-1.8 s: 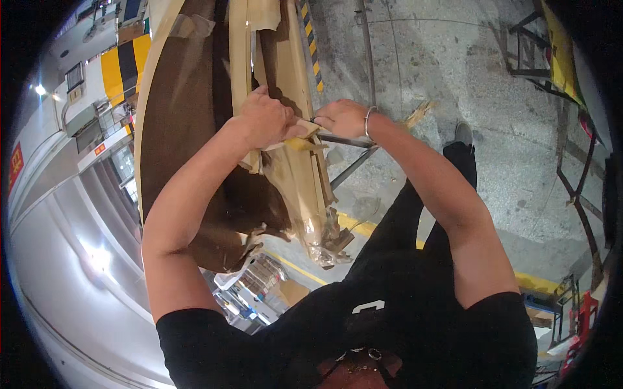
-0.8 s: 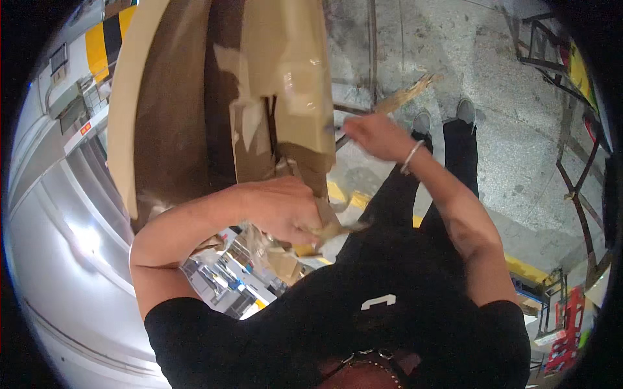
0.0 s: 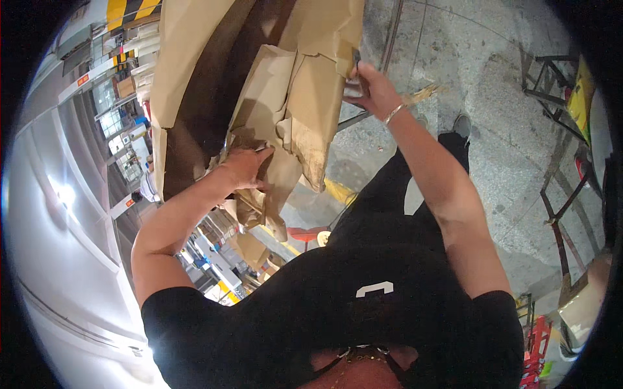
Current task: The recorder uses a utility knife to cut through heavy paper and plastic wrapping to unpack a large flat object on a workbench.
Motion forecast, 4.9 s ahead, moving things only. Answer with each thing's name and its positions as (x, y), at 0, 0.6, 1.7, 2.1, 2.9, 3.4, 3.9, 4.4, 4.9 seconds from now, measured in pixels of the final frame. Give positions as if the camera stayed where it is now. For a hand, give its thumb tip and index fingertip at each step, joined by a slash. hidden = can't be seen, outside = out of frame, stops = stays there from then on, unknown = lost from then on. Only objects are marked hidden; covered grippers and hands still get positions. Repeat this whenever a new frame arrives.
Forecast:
black utility knife: (355, 58) (275, 65) hidden hidden hidden hidden hidden hidden hidden
large brown wrapping paper: (253, 88) (249, 26) hidden hidden hidden hidden hidden hidden hidden
left hand: (263, 191)/(270, 148) outside outside (244, 14)/(238, 5) unknown
right hand: (359, 66)/(353, 75) (288, 75)/(290, 79) unknown

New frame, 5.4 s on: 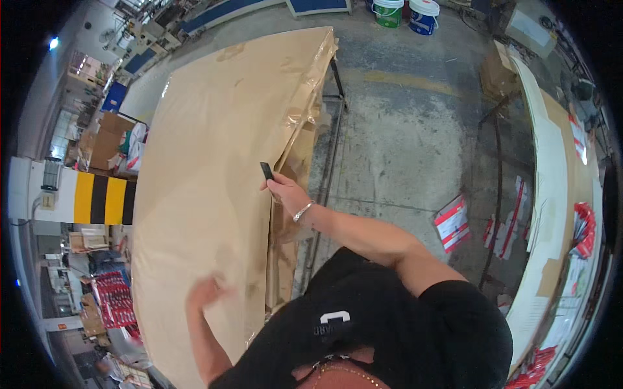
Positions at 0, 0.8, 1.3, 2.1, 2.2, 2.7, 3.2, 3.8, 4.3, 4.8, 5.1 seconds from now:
black utility knife: (267, 172) (353, 110) (334, 72) (336, 61) (338, 61) (340, 57) (345, 66) (333, 62) (336, 56) (336, 52) (339, 49)
large brown wrapping paper: (214, 190) (248, 91) (261, 75) (259, 86) (258, 88) (276, 58) (276, 51) (282, 45) stops
left hand: (234, 294)/(219, 283) (291, 104)/(290, 88) (293, 101)/(295, 85) (302, 113)/(294, 103) (303, 115)/(294, 105) (333, 68)/(322, 55) (327, 62)/(325, 56) (324, 55)/(323, 50) stops
right hand: (268, 183)/(263, 188) (350, 115)/(349, 116) (335, 72)/(334, 76) (337, 60)/(337, 64) (338, 60)/(337, 64) (341, 56)/(343, 61) (348, 61)/(351, 71) (334, 59)/(333, 67) (338, 52)/(337, 59) (338, 48)/(339, 55) (340, 46)/(342, 52)

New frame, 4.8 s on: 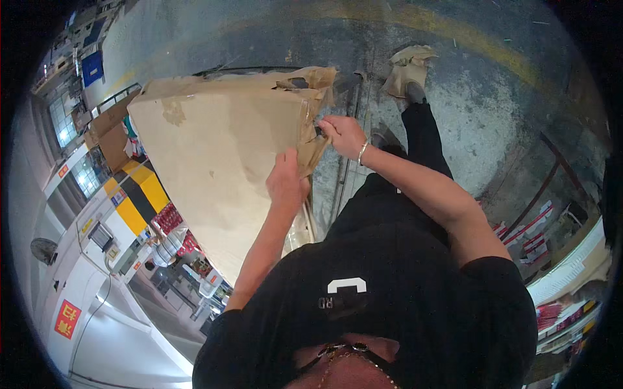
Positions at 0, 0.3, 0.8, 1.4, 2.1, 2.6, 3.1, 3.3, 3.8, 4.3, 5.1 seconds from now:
black utility knife: (319, 130) (323, 131) (330, 130) (340, 105) (335, 118) (340, 109) (332, 108) (336, 105) (333, 125) (331, 102) (332, 128)
large brown wrapping paper: (226, 160) (227, 150) (223, 146) (247, 150) (250, 156) (254, 154) (255, 147) (259, 144) (242, 104) (229, 119) (228, 121)
torn strip of taped paper: hidden hidden hidden hidden (327, 88) (331, 94) (329, 87) (334, 89) (349, 78) (303, 128) hidden
left hand: (298, 172)/(295, 154) (295, 179)/(294, 163) (304, 174)/(292, 163) (325, 106)/(294, 101) (334, 106)/(314, 95) (314, 105)/(307, 101) (321, 101)/(309, 104) (327, 99)/(316, 101) (339, 89)/(326, 96) (310, 137)/(301, 139) (308, 119)/(308, 104)
right hand: (323, 122)/(326, 128) (323, 123)/(330, 129) (337, 119)/(343, 126) (343, 108)/(339, 116) (338, 113)/(332, 113) (342, 115)/(336, 117) (337, 112)/(334, 116) (340, 110)/(337, 113) (336, 122)/(334, 132) (328, 106)/(335, 111) (324, 134)/(317, 146)

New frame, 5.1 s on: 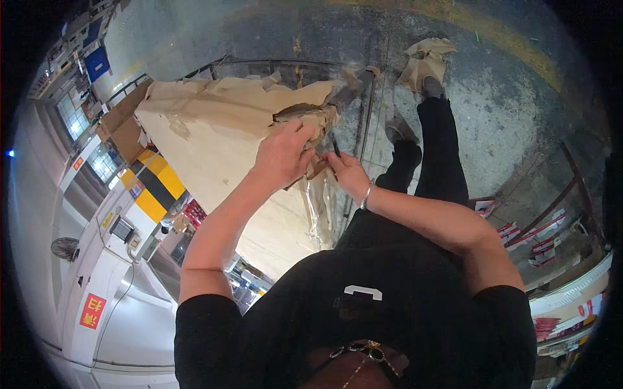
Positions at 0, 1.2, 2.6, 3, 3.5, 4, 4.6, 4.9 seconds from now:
black utility knife: (336, 148) (332, 161) (308, 117) (292, 110) (332, 104) (320, 130) (325, 125) (327, 119)
large brown wrapping paper: (229, 156) (227, 174) (214, 177) (215, 164) (218, 158) (219, 155) (210, 163) (214, 161)
left hand: (308, 153)/(307, 138) (295, 178)/(290, 165) (279, 151)/(275, 126) (280, 130)/(275, 127) (294, 133)/(290, 129) (293, 123)/(296, 117) (295, 125)/(295, 118) (294, 119)/(292, 113)
right hand: (328, 157)/(322, 166) (334, 161)/(340, 163) (313, 142)/(321, 115) (298, 131)/(302, 115) (337, 113)/(340, 105) (332, 137)/(330, 129) (340, 127)/(338, 119) (339, 123)/(338, 118)

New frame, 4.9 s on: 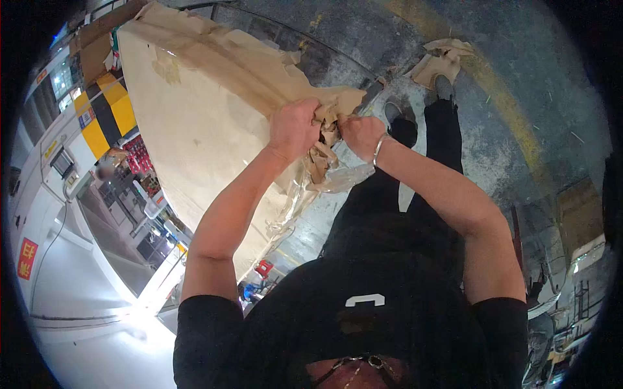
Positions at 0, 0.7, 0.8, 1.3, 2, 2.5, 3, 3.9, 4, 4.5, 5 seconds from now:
black utility knife: (338, 124) (358, 128) (368, 108) (371, 121) (346, 114) (352, 130) (348, 137) (352, 128) (345, 136) (343, 131) (347, 142)
large brown wrapping paper: (209, 131) (206, 130) (213, 124) (222, 120) (221, 116) (223, 112) (222, 116) (227, 110) (222, 115) stops
left hand: (314, 118)/(314, 110) (312, 121)/(310, 112) (316, 120)/(313, 109) (321, 122)/(327, 114) (318, 127)/(325, 113) (318, 126)/(327, 113) stops
right hand: (348, 134)/(349, 128) (372, 135)/(371, 130) (378, 124)/(378, 119) (376, 123)/(373, 133) (349, 121)/(350, 132) (349, 127)/(350, 139) (352, 132)/(350, 148) (354, 133)/(349, 143) (348, 134)/(345, 147) (343, 133)/(340, 145) (351, 144)/(352, 160)

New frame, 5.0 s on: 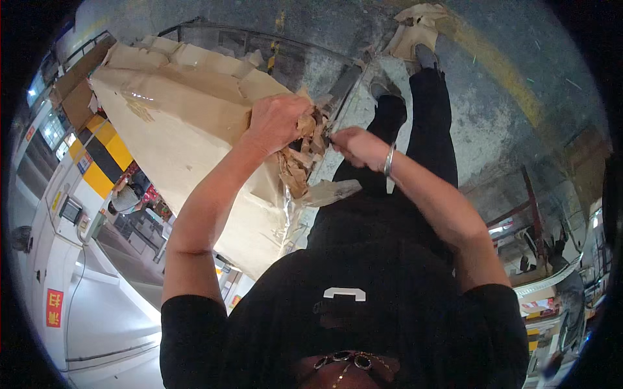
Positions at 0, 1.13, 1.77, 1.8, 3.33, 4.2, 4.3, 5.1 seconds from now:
black utility knife: (330, 137) (391, 59) (309, 89) (309, 85) (444, 18) hidden hidden (421, 15)
large brown wrapping paper: (195, 141) (165, 146) (152, 189) (152, 188) (156, 178) (152, 195) (160, 176) (213, 63)
small brown paper scrap: (319, 134) (493, 11) hidden hidden hidden hidden hidden hidden
wad of paper and clear tape: hidden (297, 110) (294, 114) (290, 111) (420, 24) (410, 133) (488, 115) hidden
left hand: (301, 121)/(304, 111) (209, 164)/(202, 156) (174, 245)/(169, 239) (178, 240)/(174, 232) (206, 202)/(201, 195) (223, 159)/(219, 152) (220, 156)/(216, 150) (269, 113)/(263, 109)
right hand: (335, 138)/(338, 154) (401, 57)/(391, 71) (306, 105)/(320, 89) (307, 101)/(321, 84) outside (499, 95)/(506, 95) (521, 87)/(518, 91) (424, 20)/(426, 19)

